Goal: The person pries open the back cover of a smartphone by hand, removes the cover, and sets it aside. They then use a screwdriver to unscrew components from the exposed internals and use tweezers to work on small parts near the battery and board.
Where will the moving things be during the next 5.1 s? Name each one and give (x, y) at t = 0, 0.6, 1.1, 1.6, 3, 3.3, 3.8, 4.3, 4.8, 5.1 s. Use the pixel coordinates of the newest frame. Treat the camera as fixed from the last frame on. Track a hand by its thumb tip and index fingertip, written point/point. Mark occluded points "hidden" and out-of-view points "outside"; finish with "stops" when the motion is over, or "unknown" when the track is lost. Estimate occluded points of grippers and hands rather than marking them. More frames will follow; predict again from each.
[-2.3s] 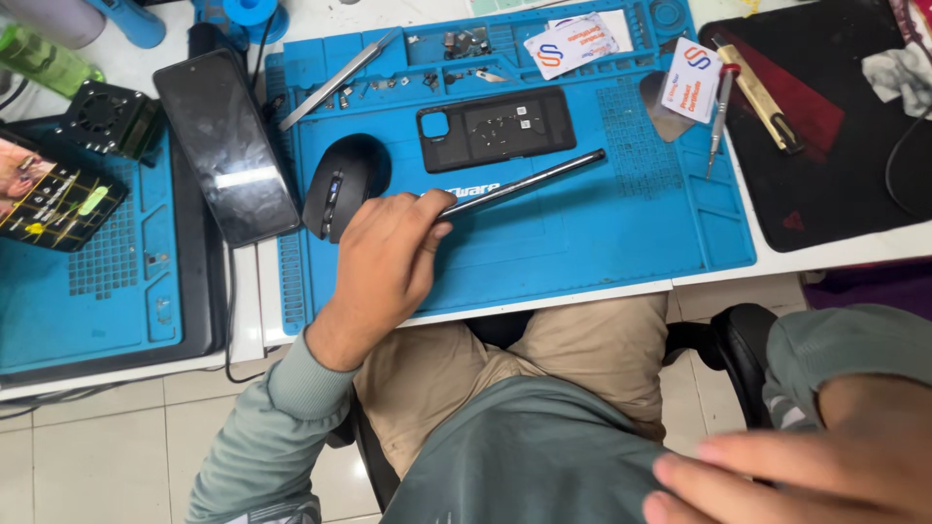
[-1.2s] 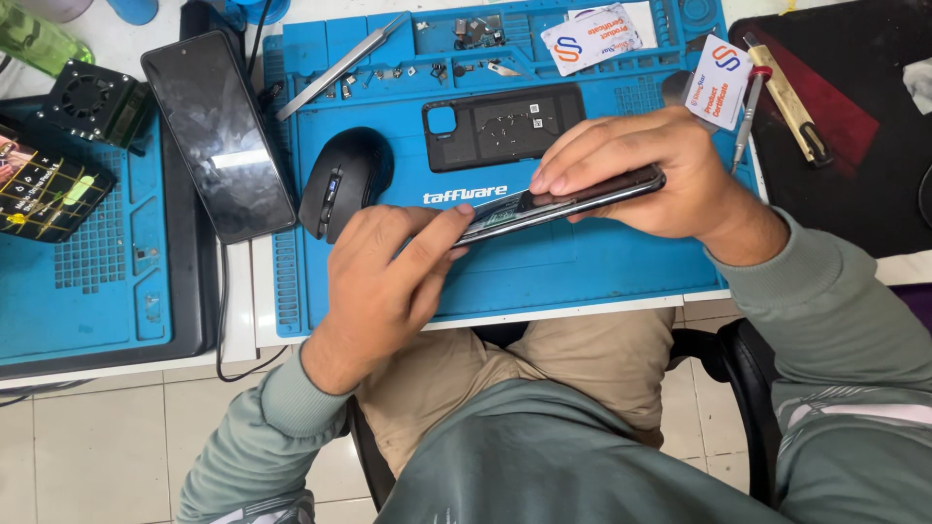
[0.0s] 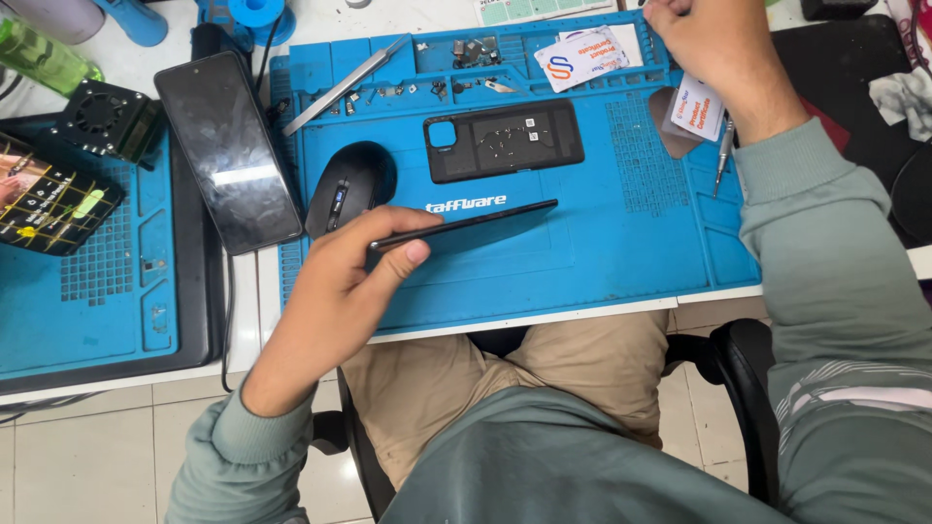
black smartphone without back cover: (463, 226) (430, 232) (430, 224) (431, 200) (415, 203) (411, 212) (406, 211) (399, 230) (394, 217) (394, 215)
tiny SIM ejector pin: hidden hidden hidden (483, 171) (467, 185) (460, 195) (450, 196) hidden hidden hidden
left hand: (426, 251)/(435, 224) (394, 251)/(405, 229) (388, 243)/(401, 221) (397, 218)/(408, 200) (387, 217)/(395, 201) (383, 227)/(391, 210) (380, 225)/(388, 209) (372, 245)/(378, 229) (366, 231)/(373, 214) (367, 226)/(374, 211)
right hand: (658, 6)/(665, 14) (643, 15)/(635, 31) (591, 45)/(589, 44) (497, 165)/(490, 155) (472, 179)/(480, 176) (464, 188)/(472, 187) (459, 193)/(466, 193) unknown

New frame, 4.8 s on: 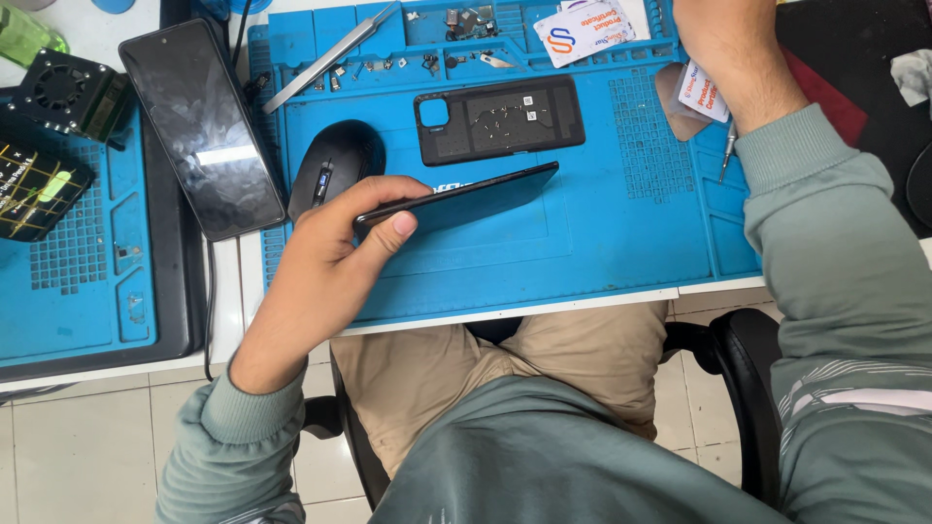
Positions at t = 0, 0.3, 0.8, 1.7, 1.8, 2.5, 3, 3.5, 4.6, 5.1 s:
black smartphone without back cover: (457, 199) (458, 196) (490, 111) (593, 112) (591, 110) (594, 95) (592, 92) (590, 88) (645, 38) (637, 41)
left hand: (414, 222)/(422, 194) (415, 214)/(423, 189) (418, 159)/(427, 127) (520, 66)/(523, 35) (520, 65)/(523, 33) (529, 42)/(533, 16) (515, 46)/(530, 32) (523, 40)/(525, 45) (507, 59)/(506, 54) (513, 57)/(514, 50)
right hand: outside outside (565, 125)/(529, 29) (599, 40)/outside (599, 36)/outside (602, 23)/outside (600, 22)/outside (601, 20)/outside outside outside

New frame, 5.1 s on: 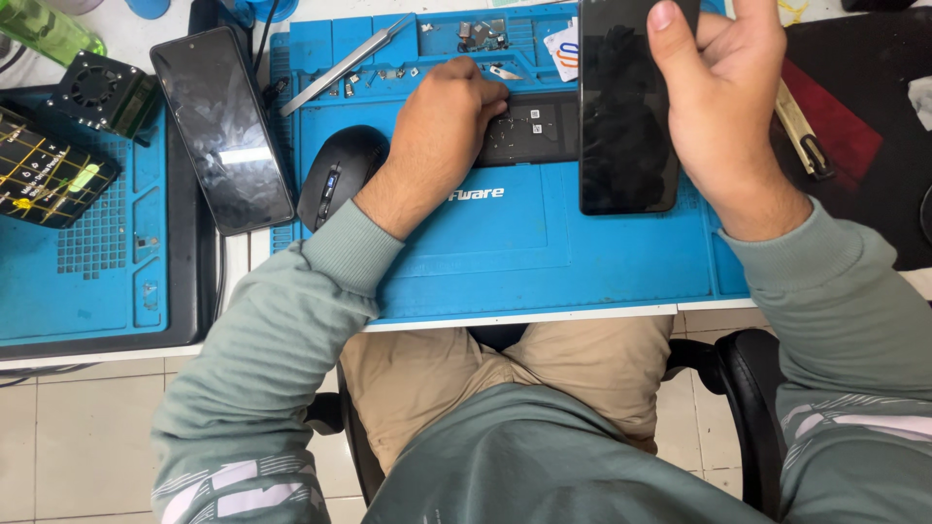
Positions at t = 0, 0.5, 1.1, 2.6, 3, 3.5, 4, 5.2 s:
black smartphone without back cover: (632, 96) (628, 101) (582, 107) (472, 137) (471, 151) (502, 144) (522, 208) (477, 178)
left hand: (502, 104)/(503, 96) (401, 125)/(406, 106) (393, 200)/(398, 146) (382, 175)/(389, 152) (386, 191)/(387, 174) (411, 207)/(425, 186) (450, 260)/(482, 250) (399, 217)/(402, 185)
right hand: (659, 10)/outside (649, 20)/outside (597, 40)/outside (549, 119)/(551, 97) (562, 121)/(549, 107) (571, 130)/(545, 43) (553, 199)/(520, 113) (548, 216)/(540, 84)

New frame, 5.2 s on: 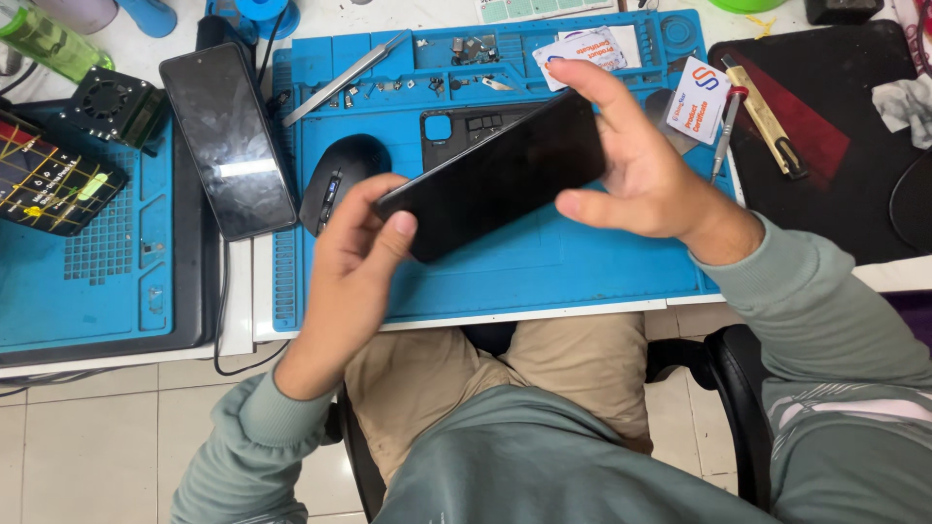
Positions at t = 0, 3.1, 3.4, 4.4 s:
black smartphone without back cover: (492, 175) (458, 113) (501, 133) (492, 129)
left hand: (413, 216)/(415, 185) (413, 136)/(419, 124) (440, 159)/(445, 148) (417, 144)/(424, 141)
right hand: (565, 210)/(556, 79) outside (577, 88)/(573, 79) (584, 99)/(593, 79)

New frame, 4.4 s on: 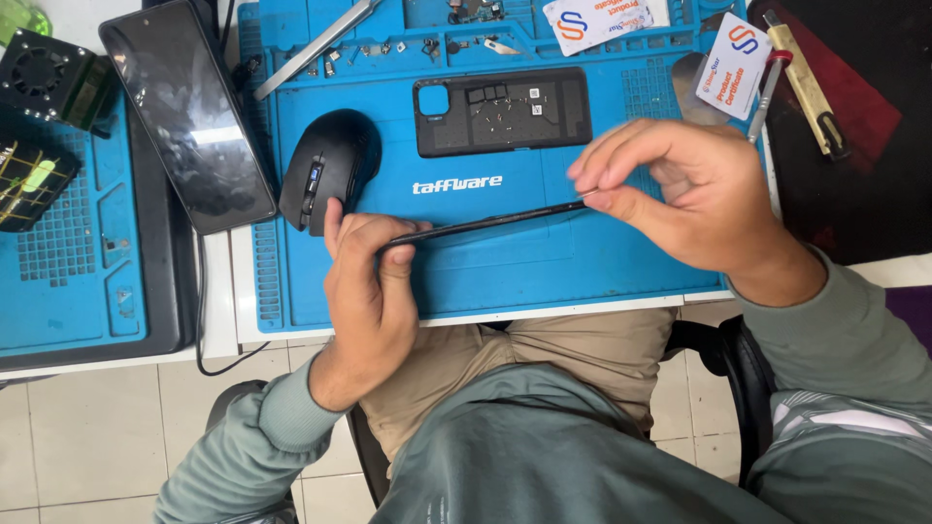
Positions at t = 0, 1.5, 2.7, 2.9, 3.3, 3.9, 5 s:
black smartphone without back cover: (488, 227) (487, 215) (487, 237) (481, 236) (471, 223) (467, 239) (438, 251)
thin pry pick: (588, 194) (559, 196) hidden hidden (501, 214) hidden (503, 245)
left hand: (403, 238)/(411, 234) (415, 223)/(419, 214) (455, 231)/(454, 217) (463, 241)/(456, 212) (479, 232)/(470, 199) (486, 248)/(478, 218) (495, 249)/(397, 205)
right hand: (593, 196)/(605, 181) (572, 201)/(577, 200) (478, 234)/(482, 225) (483, 230)/(485, 217) (521, 218)/(522, 207) (499, 237)/(506, 237) (510, 258)/(534, 245)

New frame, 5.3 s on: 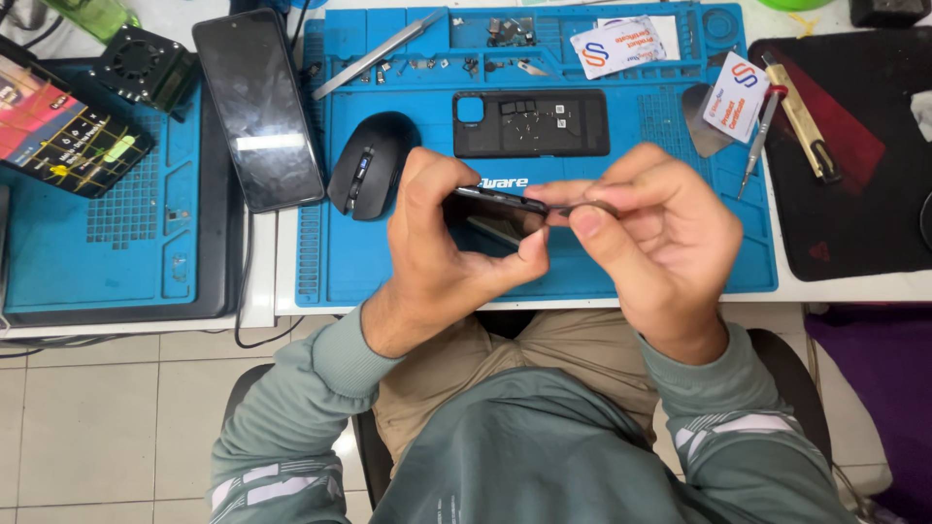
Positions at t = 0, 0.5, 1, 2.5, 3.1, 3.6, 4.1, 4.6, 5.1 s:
black smartphone without back cover: (495, 217) (493, 210) (482, 222) (544, 219) (589, 219) (602, 229) (569, 230) (565, 239) (564, 238)
thin pry pick: (580, 207) (551, 201) hidden hidden hidden hidden (663, 207) (646, 220) (645, 225)
left hand: (543, 226)/(471, 174) (538, 220)/(466, 166) (530, 228)/(460, 186) (604, 259)/(532, 169) (625, 239)/(589, 182) (649, 252)/(629, 176) (611, 258)/(653, 185) (600, 258)/(643, 194) (528, 250)/(489, 170)
right hand: (585, 217)/(604, 210) (561, 204)/(575, 208) (536, 205)/(531, 212) (599, 215)/(607, 220) (627, 201)/(640, 197) (667, 203)/(683, 209) (676, 203)/(700, 199) (655, 225)/(667, 213) (652, 225)/(662, 227)

